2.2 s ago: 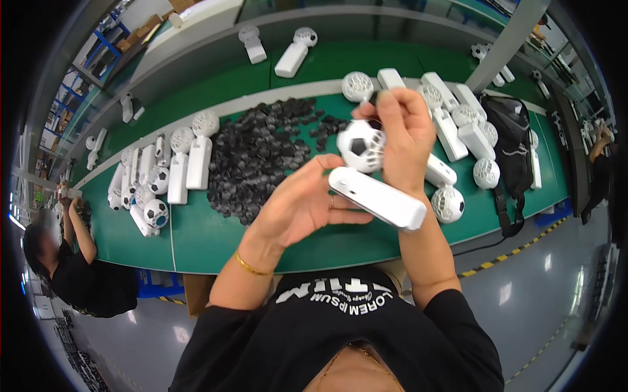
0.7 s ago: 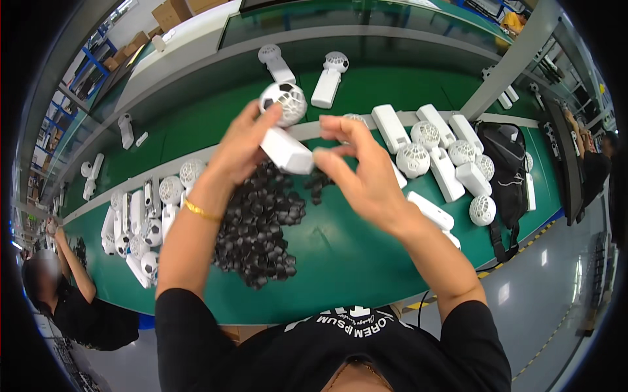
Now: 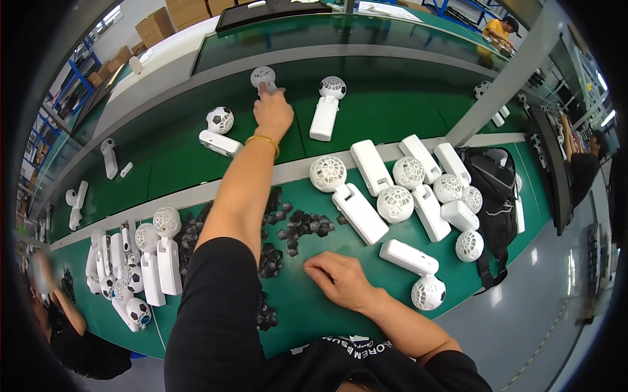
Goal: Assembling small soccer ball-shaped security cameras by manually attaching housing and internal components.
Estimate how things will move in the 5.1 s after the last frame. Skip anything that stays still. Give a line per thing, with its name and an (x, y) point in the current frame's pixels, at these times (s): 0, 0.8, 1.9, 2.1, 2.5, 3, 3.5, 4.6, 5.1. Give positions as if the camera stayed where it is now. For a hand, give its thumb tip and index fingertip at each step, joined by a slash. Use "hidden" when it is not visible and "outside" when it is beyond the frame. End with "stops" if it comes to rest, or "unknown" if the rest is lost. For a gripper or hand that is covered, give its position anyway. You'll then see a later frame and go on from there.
white soccer-ball camera with handle: (265, 86) (242, 359) (206, 323) (218, 325) (224, 317) (233, 330) (247, 341) (231, 319) (226, 329)
black pentagon panel: hidden hidden (317, 259) (317, 259) (318, 257) (303, 285) (285, 317) hidden hidden
black pentagon panel: hidden hidden (311, 254) (311, 254) (311, 254) (311, 254) (311, 254) hidden (276, 308)
left hand: (290, 103)/(281, 89) (201, 306)/(185, 274) (216, 310)/(212, 274) (226, 305)/(227, 271) (228, 292)/(237, 267) (240, 284)/(252, 264) (261, 296)/(267, 274) (230, 280)/(245, 265) (225, 280)/(246, 269)
right hand: (311, 269)/(311, 264) (271, 327)/(284, 286) (348, 272)/(344, 266) (342, 267)/(339, 259) (326, 259)/(322, 248) (321, 250)/(320, 243) (291, 309)/(287, 306) (326, 244)/(322, 240) (281, 310)/(279, 302)

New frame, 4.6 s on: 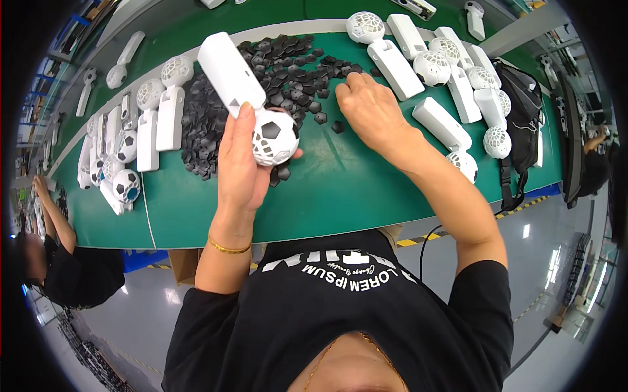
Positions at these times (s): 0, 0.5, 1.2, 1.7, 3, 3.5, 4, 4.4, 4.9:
white soccer-ball camera with handle: (248, 100) (247, 106) (254, 106) (249, 108) (300, 65) (246, 137) (269, 140) (291, 135) (300, 128)
black pentagon panel: hidden (295, 144) (295, 155) (283, 136) hidden hidden hidden hidden hidden
black pentagon panel: (364, 98) (364, 98) (361, 97) (360, 97) (350, 69) hidden hidden hidden hidden
black pentagon panel: (338, 126) (338, 126) (338, 126) (338, 126) (338, 126) (327, 116) (318, 108) (301, 108) (297, 100)
left hand: (243, 107)/(263, 97) (237, 108)/(263, 99) (246, 114)/(267, 99) (235, 107)/(264, 98) (267, 120)/(284, 96) (276, 130)/(240, 86) (291, 133)/(243, 84) (315, 126)/(264, 76) (319, 117)/(269, 75)
right hand: (354, 99)/(349, 93) (303, 142)/(301, 132) (328, 125)/(333, 107) (363, 99)/(359, 93) (345, 69)/(330, 20) (327, 115)/(328, 104) (333, 116)/(332, 111) (307, 104)/(308, 96) (300, 101)/(313, 95)

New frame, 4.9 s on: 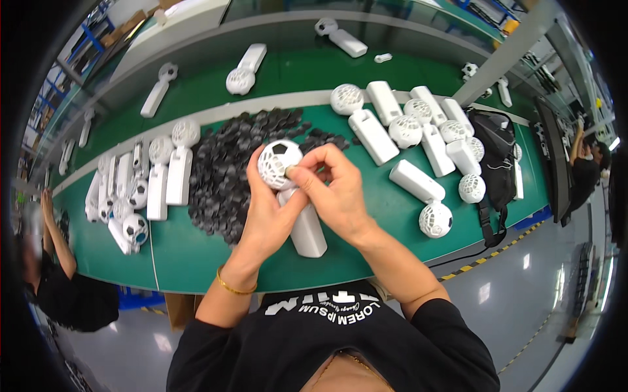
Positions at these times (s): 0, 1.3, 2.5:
white soccer-ball camera with handle: (246, 69) (246, 69) (263, 164)
black pentagon panel: hidden (323, 191) (278, 203)
left hand: (308, 185)/(267, 147) (301, 65)/(277, 67) (252, 180)/(259, 160)
right hand: (292, 172)/(303, 167) (342, 166)/(342, 159) (282, 200)/(284, 194)

